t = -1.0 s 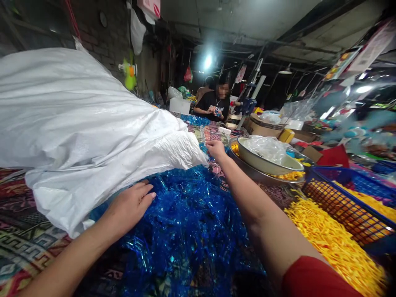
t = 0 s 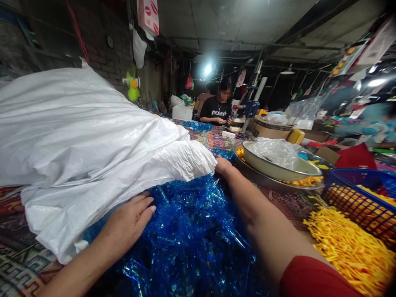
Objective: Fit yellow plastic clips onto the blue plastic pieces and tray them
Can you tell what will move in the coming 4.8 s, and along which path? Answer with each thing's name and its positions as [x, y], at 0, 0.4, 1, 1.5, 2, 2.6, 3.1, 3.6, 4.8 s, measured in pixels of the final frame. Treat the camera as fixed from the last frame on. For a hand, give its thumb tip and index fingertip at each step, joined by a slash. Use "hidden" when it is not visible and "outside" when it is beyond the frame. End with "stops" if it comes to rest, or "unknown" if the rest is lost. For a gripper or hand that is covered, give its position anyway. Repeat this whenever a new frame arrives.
blue plastic piece with yellow clip: hidden hidden hidden hidden [248, 185] outside outside outside hidden
left hand: [155, 206]/[156, 199] [154, 205]/[157, 199] [154, 204]/[157, 200] [150, 204]/[148, 210] unknown
right hand: [212, 166]/[212, 164] [218, 173]/[218, 170] [219, 175]/[215, 165] [218, 173]/[221, 170] [256, 200]/[260, 195] unknown

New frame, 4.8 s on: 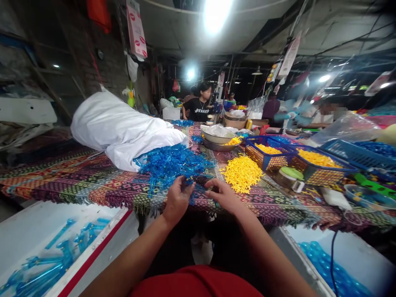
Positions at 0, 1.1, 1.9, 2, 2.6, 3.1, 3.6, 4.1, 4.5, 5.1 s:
blue plastic piece with yellow clip: [191, 186] [204, 196] [208, 197] [208, 195] [209, 196] [208, 195] [207, 194] [207, 196] [204, 194] [204, 197]
translucent blue plastic piece: [203, 186] [219, 180] [225, 185] stops
left hand: [194, 184]/[190, 179] [207, 200]/[207, 193] [212, 202]/[210, 189] [212, 205]/[209, 187] [207, 204]/[208, 190] [206, 206]/[201, 196] [204, 210]/[198, 203] [202, 208]/[200, 203] [200, 209]/[195, 202] [201, 211]/[200, 205]
right hand: [207, 192]/[206, 188] [222, 182]/[222, 182] [209, 196]/[209, 200] [210, 194]/[210, 198] [212, 195]/[208, 196] [209, 197]/[208, 196] [207, 199]/[206, 195] [208, 198]/[206, 193] [204, 200]/[205, 198] [203, 199]/[206, 198]

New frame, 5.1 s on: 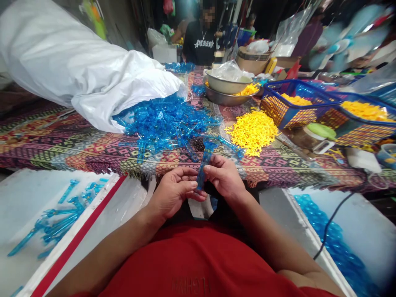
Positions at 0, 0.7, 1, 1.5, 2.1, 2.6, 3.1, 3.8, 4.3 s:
blue plastic piece with yellow clip: [204, 166] [203, 171] [200, 176] [201, 178] [196, 175] [197, 178] [199, 168] [210, 157] [211, 156]
left hand: [199, 184]/[198, 175] [199, 187]/[199, 182] [199, 187]/[200, 188] [198, 187]/[201, 186] [196, 185]/[195, 186] [194, 192]/[200, 189] [192, 189]/[196, 183] [200, 166]/[204, 157] [202, 162]/[207, 151]
right hand: [203, 169]/[206, 166] [205, 166]/[204, 164] [203, 170]/[201, 168] [206, 169]/[200, 166] [199, 175]/[197, 169] [200, 176]/[196, 169] [207, 169]/[207, 148] [217, 165]/[220, 157] [217, 164]/[215, 162]

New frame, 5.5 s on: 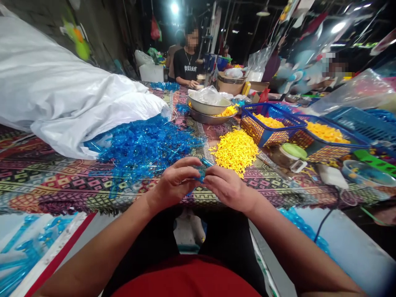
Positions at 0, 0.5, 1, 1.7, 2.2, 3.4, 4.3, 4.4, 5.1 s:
blue plastic piece with yellow clip: [203, 173] [195, 172] [194, 167] [196, 169] [205, 163] [200, 192] [194, 209] [193, 214] [193, 220]
translucent blue plastic piece: hidden hidden hidden hidden [188, 157] [157, 189] [157, 220] [156, 225] [167, 259]
left hand: [200, 184]/[202, 180] [196, 181]/[193, 179] [196, 176]/[189, 177] [196, 179]/[189, 181] [182, 166]/[179, 167] [142, 186]/[137, 172] [147, 200]/[150, 186] [146, 202]/[150, 189] [191, 240]/[199, 244]
right hand: [207, 185]/[203, 187] [199, 182]/[198, 185] [199, 176]/[203, 182] [201, 178]/[202, 183] [216, 166]/[218, 171] [223, 187]/[225, 187] [219, 199]/[221, 197] [220, 204]/[223, 200] [207, 211]/[213, 204]

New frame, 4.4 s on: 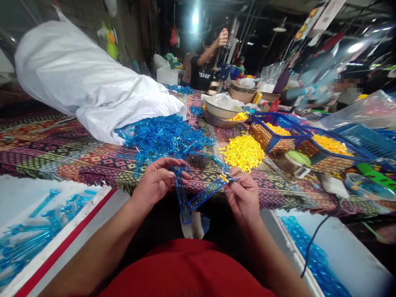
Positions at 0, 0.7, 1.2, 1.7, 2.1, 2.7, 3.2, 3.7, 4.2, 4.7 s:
blue plastic piece with yellow clip: [209, 191] [209, 193] [188, 176] [177, 173] [177, 171] [183, 179] [191, 178] [191, 179] [188, 182] [190, 187]
translucent blue plastic piece: [181, 192] [190, 216] [178, 215] [179, 196] [184, 190] [181, 200] [181, 200] [179, 202] [176, 200] [176, 200]
left hand: [175, 175]/[178, 165] [210, 203]/[215, 209] [192, 170]/[197, 174] [180, 165]/[184, 168] [178, 163]/[182, 166] [188, 168]/[190, 171] [194, 173]/[194, 182] [192, 175]/[194, 180] [191, 185]/[194, 182] [191, 186]/[195, 186]
right hand: [232, 184]/[235, 181] [222, 187]/[227, 183] [206, 191]/[206, 190] [180, 209]/[181, 208] [186, 202]/[187, 202] [198, 189]/[197, 187] [202, 189]/[197, 188] [203, 190]/[199, 187] [203, 198]/[201, 188] [198, 201]/[198, 194]

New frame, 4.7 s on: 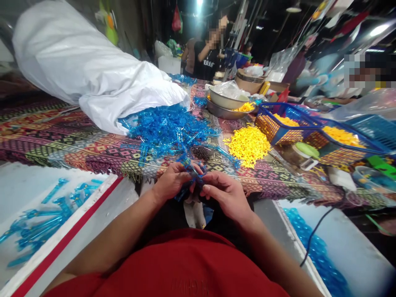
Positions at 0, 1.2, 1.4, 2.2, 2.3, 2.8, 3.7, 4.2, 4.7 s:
blue plastic piece with yellow clip: [196, 175] [203, 172] [203, 173] [208, 172] [204, 174] [198, 181] [212, 165] [220, 160] [217, 161]
translucent blue plastic piece: [183, 186] [175, 174] [179, 176] [121, 129] [122, 134] [120, 150] stops
left hand: [197, 174]/[200, 174] [181, 161]/[180, 149] [185, 163]/[180, 145] [124, 137]/[119, 124] [125, 139]/[121, 129] [179, 162]/[182, 158] [216, 173]/[217, 168] [224, 167]/[224, 165] [220, 167]/[220, 166]
right hand: [204, 188]/[204, 181] [209, 183]/[204, 182] [208, 182]/[203, 179] [212, 182]/[207, 183] [209, 183]/[204, 185] [202, 188]/[196, 187] [218, 167]/[215, 164] [225, 163]/[222, 164] [220, 167]/[221, 164]

